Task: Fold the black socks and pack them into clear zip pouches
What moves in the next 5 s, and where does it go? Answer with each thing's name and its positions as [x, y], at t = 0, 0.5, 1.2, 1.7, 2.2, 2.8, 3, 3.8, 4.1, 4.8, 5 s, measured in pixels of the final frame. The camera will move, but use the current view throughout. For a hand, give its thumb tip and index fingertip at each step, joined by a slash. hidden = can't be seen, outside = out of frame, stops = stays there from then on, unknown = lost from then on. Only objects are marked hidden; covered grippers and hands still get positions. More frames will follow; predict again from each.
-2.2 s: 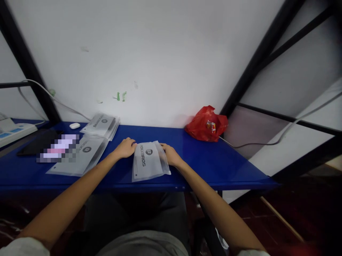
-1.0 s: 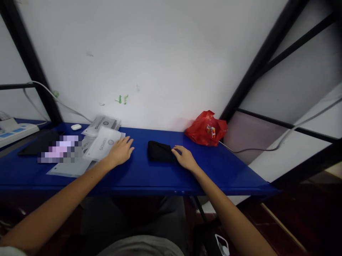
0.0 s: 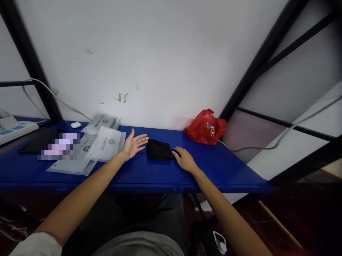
black socks: [159, 149] [159, 149] [156, 150] [155, 150] [154, 149] [153, 146] [148, 148] [162, 152] [163, 153] [158, 151] [159, 151]
left hand: [133, 128]/[149, 134] [147, 140]/[150, 141] [157, 155]/[155, 150] [165, 161]/[164, 153] [158, 154]/[159, 152] [145, 137]/[145, 135] [135, 136]/[133, 133] [166, 158]/[154, 150] [164, 157]/[159, 150] [143, 151]/[142, 149] [141, 148]/[141, 146]
right hand: [173, 152]/[172, 149] [170, 152]/[168, 148] [177, 149]/[176, 146] [180, 151]/[180, 148] [194, 136]/[179, 137] [174, 147]/[172, 145] [163, 153]/[161, 147] [181, 156]/[173, 153] [180, 157]/[173, 154] [182, 154]/[177, 153] [179, 148]/[176, 148]

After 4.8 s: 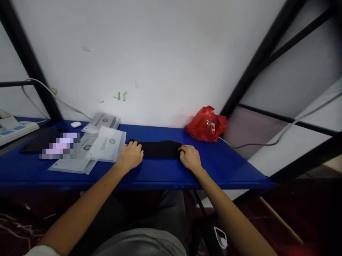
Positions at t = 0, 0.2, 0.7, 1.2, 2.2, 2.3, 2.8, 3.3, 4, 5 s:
black socks: [158, 149] [159, 149] [155, 149] [155, 140] [154, 142] [154, 142] [155, 150] stops
left hand: [142, 149]/[142, 147] [141, 146]/[141, 145] [137, 145]/[137, 142] [139, 134]/[139, 133] [139, 142]/[138, 142] [139, 141]/[137, 141] [149, 147]/[143, 139] [144, 146]/[140, 140] [142, 146]/[141, 141] [132, 161]/[136, 162]
right hand: [182, 151]/[177, 151] [179, 146]/[176, 146] [169, 146]/[168, 142] [174, 138]/[172, 136] [169, 144]/[167, 141] [171, 144]/[170, 142] [170, 143]/[171, 138] [171, 145]/[171, 141] [172, 145]/[171, 142] [174, 162]/[170, 159]

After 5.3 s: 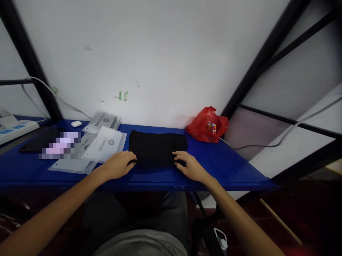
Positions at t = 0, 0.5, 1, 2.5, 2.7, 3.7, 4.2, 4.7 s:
black socks: [156, 149] [154, 147] [154, 147] [156, 154] [158, 155] [161, 157] [160, 157] [158, 154]
left hand: [134, 162]/[136, 163] [134, 148]/[133, 147] [134, 146]/[135, 144] [141, 153]/[139, 147] [142, 156]/[138, 150] [139, 160]/[138, 156] [137, 154]/[139, 154] [138, 152]/[135, 152]
right hand: [176, 163]/[173, 162] [175, 150]/[175, 153] [169, 147]/[170, 146] [171, 151]/[169, 145] [178, 149]/[177, 143] [147, 154]/[143, 149] [145, 153]/[143, 152] [172, 141]/[170, 138]

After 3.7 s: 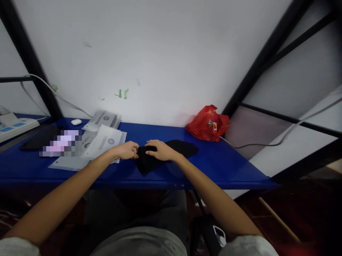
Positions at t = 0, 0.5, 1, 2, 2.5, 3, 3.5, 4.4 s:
frosted zip pouch with logo: [106, 142] [106, 142] [106, 142] [106, 142] [106, 142] [106, 142] [106, 142] [107, 150]
black socks: [161, 156] [161, 156] [158, 153] [154, 148] [155, 148] [149, 146] [156, 147] [154, 148]
left hand: [139, 158]/[138, 155] [138, 153]/[140, 152] [138, 150]/[135, 150] [147, 146]/[146, 142] [146, 145]/[139, 151] [131, 142]/[130, 139] [166, 163]/[163, 155] [130, 152]/[127, 153]
right hand: [147, 152]/[144, 147] [145, 151]/[143, 150] [172, 139]/[170, 137] [160, 149]/[156, 143] [155, 151]/[151, 148] [176, 146]/[172, 145] [176, 148]/[173, 146] [146, 150]/[144, 144]

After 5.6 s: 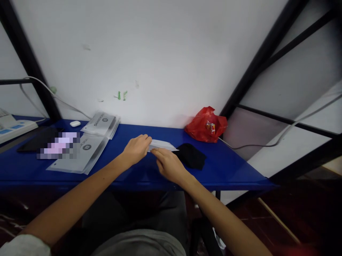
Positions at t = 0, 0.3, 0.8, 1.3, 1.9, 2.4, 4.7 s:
frosted zip pouch with logo: [159, 146] [155, 148] [148, 143] [148, 143] [150, 143] [150, 142] [151, 146]
black socks: [191, 156] [191, 156] [184, 154] [182, 153] [180, 152] [179, 152] hidden
left hand: [146, 144]/[149, 145] [143, 145]/[144, 147] [133, 145]/[136, 145] [134, 145]/[137, 146] [137, 145]/[138, 146] [135, 144]/[138, 145] [141, 153]/[147, 152]
right hand: [158, 159]/[148, 153] [156, 155]/[151, 146] [177, 151]/[177, 154] [182, 164]/[179, 150] [186, 160]/[178, 149] [186, 158]/[176, 150] unknown

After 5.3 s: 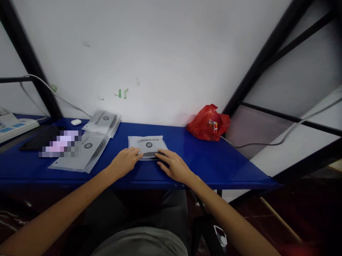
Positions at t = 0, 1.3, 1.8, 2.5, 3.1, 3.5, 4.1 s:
left hand: [136, 157]/[142, 155] [138, 144]/[136, 144] [134, 145]/[138, 146] [141, 148]/[144, 150] [139, 147]/[142, 151] [136, 145]/[140, 149] [142, 148]/[144, 150]
right hand: [159, 162]/[154, 154] [152, 148]/[149, 147] [154, 149]/[151, 149] [146, 149]/[142, 149] [149, 150]/[145, 151] [153, 149]/[149, 148] [148, 151]/[145, 151]

